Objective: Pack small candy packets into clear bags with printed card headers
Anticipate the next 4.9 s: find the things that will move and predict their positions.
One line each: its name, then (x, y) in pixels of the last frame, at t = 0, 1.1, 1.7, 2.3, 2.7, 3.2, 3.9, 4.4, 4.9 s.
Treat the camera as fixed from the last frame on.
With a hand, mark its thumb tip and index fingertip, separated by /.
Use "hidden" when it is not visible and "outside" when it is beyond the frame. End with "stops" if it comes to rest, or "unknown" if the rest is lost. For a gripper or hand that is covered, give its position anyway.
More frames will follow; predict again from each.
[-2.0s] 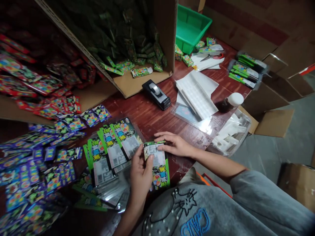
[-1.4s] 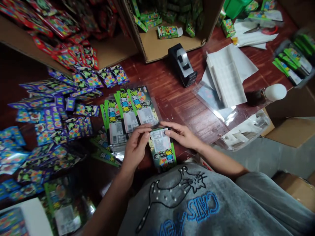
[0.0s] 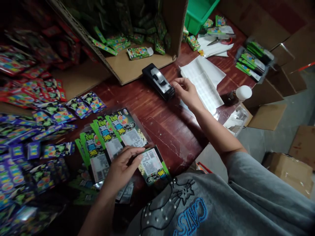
clear bag with green-black printed card: (153, 167) (155, 167) (159, 172) (159, 172) (159, 172) (159, 172) (159, 172) (159, 172) (150, 185)
white sticker sheet: (204, 85) (204, 86) (141, 127) (152, 121) (159, 137) (176, 160) (176, 150) (175, 143) (175, 143)
left hand: (141, 154)/(143, 152) (148, 150)/(144, 138) (139, 126)/(133, 120) (141, 130)/(120, 113) (157, 140)/(153, 138) (160, 137)/(153, 138) (166, 132)/(161, 132) (172, 134)/(156, 121) (145, 169)/(142, 162)
right hand: (172, 78)/(173, 81) (211, 91)/(207, 91) (178, 138)/(186, 129) (176, 138)/(182, 130) (183, 135)/(179, 131) (181, 134)/(182, 134) (193, 124)/(189, 120) (186, 123)/(183, 102) unknown

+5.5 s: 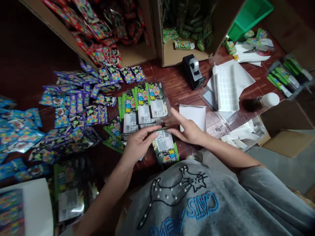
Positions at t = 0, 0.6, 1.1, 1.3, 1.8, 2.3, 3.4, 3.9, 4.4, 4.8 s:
clear bag with green-black printed card: (165, 147) (165, 146) (138, 137) (128, 130) (147, 156) (137, 174) (132, 180) (52, 192) (59, 193) (59, 193)
clear bag with green-black printed card: (157, 100) (157, 100) (157, 100) (157, 100) (157, 100) (157, 100) (157, 100) (157, 100) (157, 100) (148, 119)
left hand: (160, 134)/(160, 128) (161, 135)/(157, 127) (123, 136)/(107, 122) (115, 154)/(93, 148) (139, 159)/(127, 143) (119, 168)/(117, 160) (110, 178)/(113, 175) (67, 208)/(22, 210) (117, 147)/(113, 138) (148, 110)/(145, 108)
right hand: (169, 130)/(170, 102) (163, 128)/(152, 108) (164, 127)/(168, 97) (159, 125)/(170, 99) (146, 143)/(148, 114) (137, 155)/(128, 127) (111, 175)/(106, 171) (42, 172)/(47, 169) (160, 132)/(157, 114) (163, 141)/(157, 139)

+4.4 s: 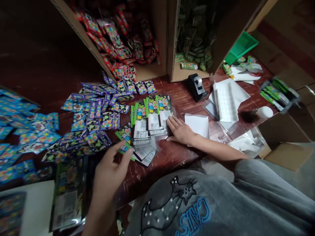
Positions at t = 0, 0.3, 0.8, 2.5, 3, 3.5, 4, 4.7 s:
clear bag with green-black printed card: (165, 111) (157, 125) (153, 156) (152, 148) (151, 148) (155, 155) (150, 163) (145, 163)
blue candy packets: hidden hidden hidden hidden (73, 127) (73, 126) (65, 126) (161, 141)
left hand: (130, 149)/(127, 141) (160, 116)/(155, 115) (158, 146)/(159, 146) unknown
right hand: (166, 138)/(164, 121) (172, 146)/(165, 144) (155, 140)/(157, 137) (79, 127)/(73, 121) (80, 137)/(80, 120) (93, 132)/(80, 112) (72, 133)/(64, 115) (167, 145)/(153, 120)

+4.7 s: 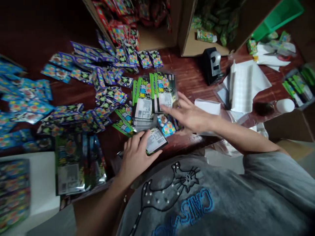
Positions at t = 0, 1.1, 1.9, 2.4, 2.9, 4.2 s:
clear bag with green-black printed card: (145, 146) (153, 145) (157, 143) (155, 142) (155, 143) (147, 148)
blue candy packets: (166, 125) (180, 134) (184, 132) (184, 132) (180, 134) (176, 141)
purple candy packets: hidden (185, 135) (190, 136) (186, 128) (184, 136) (188, 128)
left hand: (157, 148)/(149, 131) (164, 148)/(166, 127) (168, 147)/(170, 127) (167, 146)/(168, 127) (167, 148)/(168, 130) (159, 152)/(156, 131)
right hand: (170, 130)/(157, 101) (187, 145)/(183, 134) (192, 147)/(185, 126) (188, 140)/(183, 124) (177, 146)/(174, 126) (173, 151)/(165, 130)

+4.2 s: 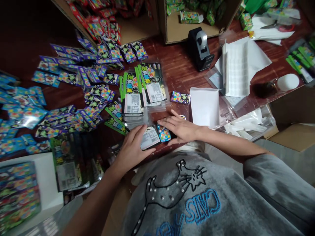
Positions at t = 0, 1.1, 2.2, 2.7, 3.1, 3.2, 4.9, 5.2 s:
clear bag with green-black printed card: (140, 142) (155, 132) (159, 133) stops
blue candy packets: (163, 132) (178, 117) hidden hidden hidden hidden hidden hidden
green candy packets: (191, 18) (191, 18) (183, 8) (176, 39) (175, 77) (175, 91) (163, 92) (173, 85)
left hand: (153, 146)/(147, 125) (167, 134)/(164, 116) (166, 82)/(168, 74) (176, 47)/(167, 28) (171, 80)/(173, 73) (167, 91)/(173, 80) (163, 86)/(160, 77) (168, 78)/(167, 65)
right hand: (166, 143)/(155, 123) (175, 130)/(167, 114) outside/(188, 0) (179, 47)/outside (187, 64)/(191, 56) (190, 74)/(188, 67) (163, 94)/(163, 75) (169, 88)/(165, 62)

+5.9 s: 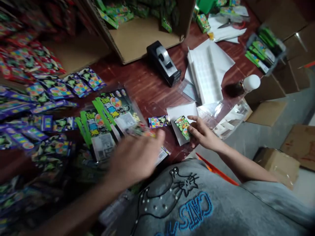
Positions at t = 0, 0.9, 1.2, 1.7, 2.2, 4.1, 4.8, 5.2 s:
clear bag with green-black printed card: (155, 157) (155, 157) (155, 157) (155, 157) (143, 165) (143, 166) (143, 168) (142, 163)
green candy packets: (183, 127) (192, 151) (191, 151) (188, 154) (183, 149) hidden hidden hidden
red candy packets: hidden (180, 160) (180, 155) (181, 157) (171, 150) hidden hidden hidden
right hand: (185, 126)/(186, 119) (193, 163)/(186, 137) (192, 160)/(186, 139) (188, 162)/(177, 150) (179, 160)/(168, 143) (136, 162)/(137, 153) (126, 162)/(132, 158) (169, 89)/(163, 83)

